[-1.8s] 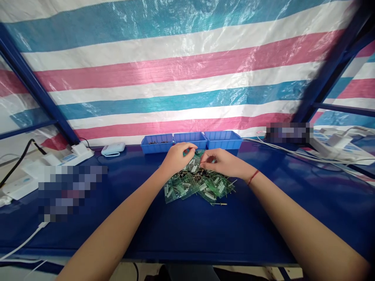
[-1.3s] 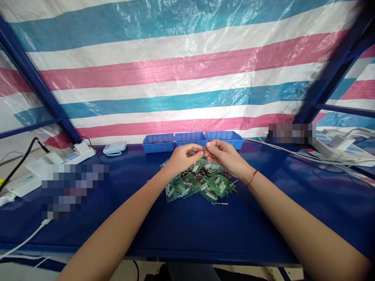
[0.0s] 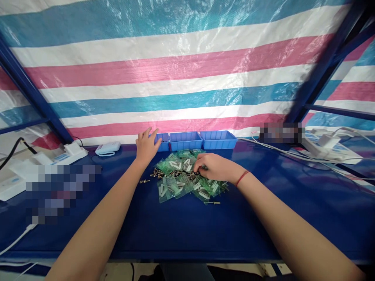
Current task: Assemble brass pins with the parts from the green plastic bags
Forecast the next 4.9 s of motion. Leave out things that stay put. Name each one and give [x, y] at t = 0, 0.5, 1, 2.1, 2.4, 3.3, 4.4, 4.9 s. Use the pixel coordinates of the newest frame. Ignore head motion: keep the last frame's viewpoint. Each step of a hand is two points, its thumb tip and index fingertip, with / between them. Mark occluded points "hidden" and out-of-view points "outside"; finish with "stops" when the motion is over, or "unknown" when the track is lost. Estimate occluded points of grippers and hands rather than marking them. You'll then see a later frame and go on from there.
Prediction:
brass pin: [196, 171] [188, 155] [187, 155] [166, 132] hidden hidden hidden hidden
brass pin: hidden hidden hidden hidden [198, 170] [189, 155] [178, 142] hidden
left hand: [161, 137]/[160, 129] [175, 160]/[185, 154] [183, 156]/[187, 159] [167, 136]/[167, 135] [167, 146]/[169, 142] [188, 160]/[191, 156] [177, 143]/[180, 142] [173, 152]/[176, 147]
right hand: [202, 171]/[195, 175] [191, 159]/[189, 158] [188, 153]/[187, 157] [201, 162]/[195, 165] [203, 171]/[200, 176] [190, 154]/[191, 159] [194, 158]/[189, 156] unknown

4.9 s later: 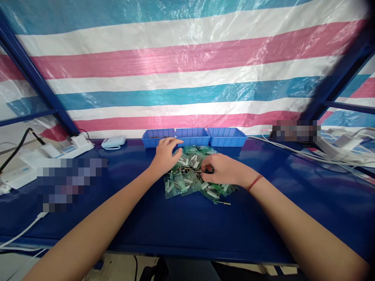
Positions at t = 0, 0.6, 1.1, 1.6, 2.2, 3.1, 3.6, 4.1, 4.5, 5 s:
brass pin: hidden hidden hidden [197, 169] [198, 155] [185, 137] hidden hidden hidden hidden
brass pin: hidden hidden hidden hidden hidden hidden hidden hidden [199, 167] [195, 159]
left hand: [180, 148]/[183, 143] [189, 158]/[195, 157] [190, 159]/[195, 159] [190, 159]/[196, 160] [195, 158]/[198, 159] [185, 137]/[185, 139] [182, 147]/[185, 144] [186, 150]/[190, 151] [189, 153]/[194, 154] [192, 158]/[194, 163]

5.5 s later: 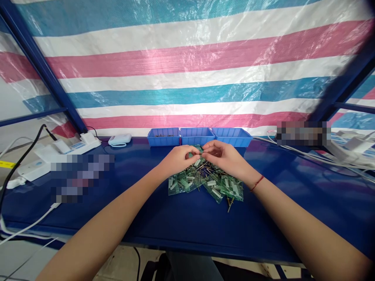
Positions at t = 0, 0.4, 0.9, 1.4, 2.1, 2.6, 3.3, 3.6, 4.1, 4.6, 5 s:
brass pin: hidden hidden [201, 168] [204, 153] [201, 148] [178, 124] hidden hidden hidden hidden hidden
brass pin: hidden hidden hidden hidden hidden hidden [198, 166] [200, 156] [200, 152] [198, 149] hidden
left hand: [200, 156]/[201, 158] [200, 150]/[199, 155] [174, 129]/[171, 124] [199, 156]/[200, 152] [199, 151]/[202, 151] [179, 128]/[179, 123] [194, 155]/[197, 155] [198, 158]/[200, 158] [198, 156]/[199, 156] [198, 148]/[201, 150] [182, 139]/[182, 133]
right hand: [203, 155]/[203, 151] [203, 156]/[201, 151] [204, 168]/[205, 170] [207, 154]/[210, 154] [203, 152]/[203, 145] [210, 156]/[206, 157] [201, 168]/[202, 172] [202, 157]/[198, 160] [201, 154]/[198, 152] [203, 154]/[199, 141] [213, 164]/[212, 170]

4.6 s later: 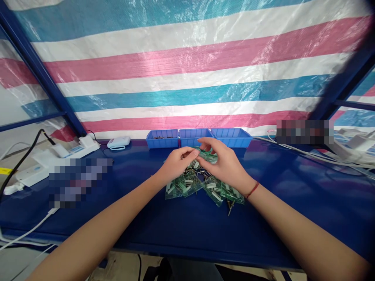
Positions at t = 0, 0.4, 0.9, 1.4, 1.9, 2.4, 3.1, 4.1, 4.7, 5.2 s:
brass pin: hidden hidden hidden hidden hidden [186, 168] [187, 161] [191, 155] hidden hidden
left hand: [197, 150]/[199, 152] [181, 141]/[180, 134] [180, 157]/[185, 157] [180, 161]/[183, 164] [180, 162]/[185, 164] [181, 163]/[185, 165] [187, 164]/[188, 165] [192, 157]/[193, 158] [180, 140]/[179, 134] [183, 154]/[187, 156]
right hand: [201, 156]/[197, 143] [212, 167]/[211, 173] [205, 171]/[201, 177] [195, 169]/[187, 172] [188, 170]/[183, 170] [191, 168]/[186, 172] [190, 161]/[186, 164] [193, 159]/[186, 149] [193, 167]/[188, 170] [191, 167]/[188, 169]

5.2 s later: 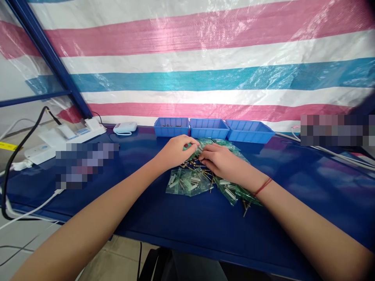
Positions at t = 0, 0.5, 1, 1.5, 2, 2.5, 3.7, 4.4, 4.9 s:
brass pin: [200, 159] [205, 148] [205, 147] [198, 131] hidden hidden hidden hidden hidden
brass pin: hidden hidden hidden hidden hidden hidden hidden [209, 173] [212, 152]
left hand: [196, 145]/[200, 147] [205, 146]/[203, 160] [205, 149]/[205, 153] [197, 131]/[196, 136] [194, 130]/[190, 122] [190, 144]/[197, 144] [201, 155]/[204, 157] [201, 156]/[205, 157] [211, 153]/[210, 157]
right hand: [203, 159]/[199, 162] [207, 148]/[200, 151] [208, 149]/[206, 145] [213, 154]/[208, 155] [204, 159]/[207, 161] [209, 157]/[209, 162] [219, 177]/[209, 180] [211, 174]/[209, 175] [213, 155]/[214, 153]

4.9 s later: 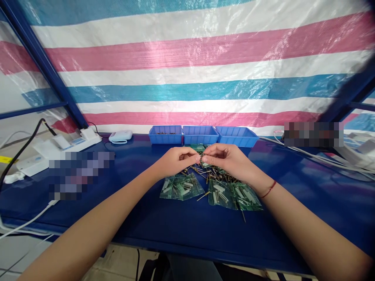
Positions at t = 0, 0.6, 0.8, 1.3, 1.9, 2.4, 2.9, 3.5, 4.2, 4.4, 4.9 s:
brass pin: hidden hidden hidden hidden hidden [215, 173] [207, 150] [204, 150] [199, 147] [177, 121] hidden
left hand: [200, 158]/[200, 162] [202, 154]/[201, 157] [204, 156]/[204, 158] [177, 136]/[176, 129] [186, 151]/[188, 153] [193, 157]/[194, 160] [201, 157]/[206, 156] [201, 152]/[205, 155] [198, 145]/[199, 147] [180, 125]/[179, 124] [183, 148]/[187, 143]
right hand: [202, 159]/[203, 158] [204, 155]/[202, 153] [203, 157]/[201, 153] [211, 159]/[205, 162] [220, 175]/[217, 177] [219, 175]/[216, 175] [210, 150]/[207, 145] [206, 147]/[205, 156] [205, 154]/[203, 139] [209, 153]/[204, 150] [218, 177]/[207, 179]

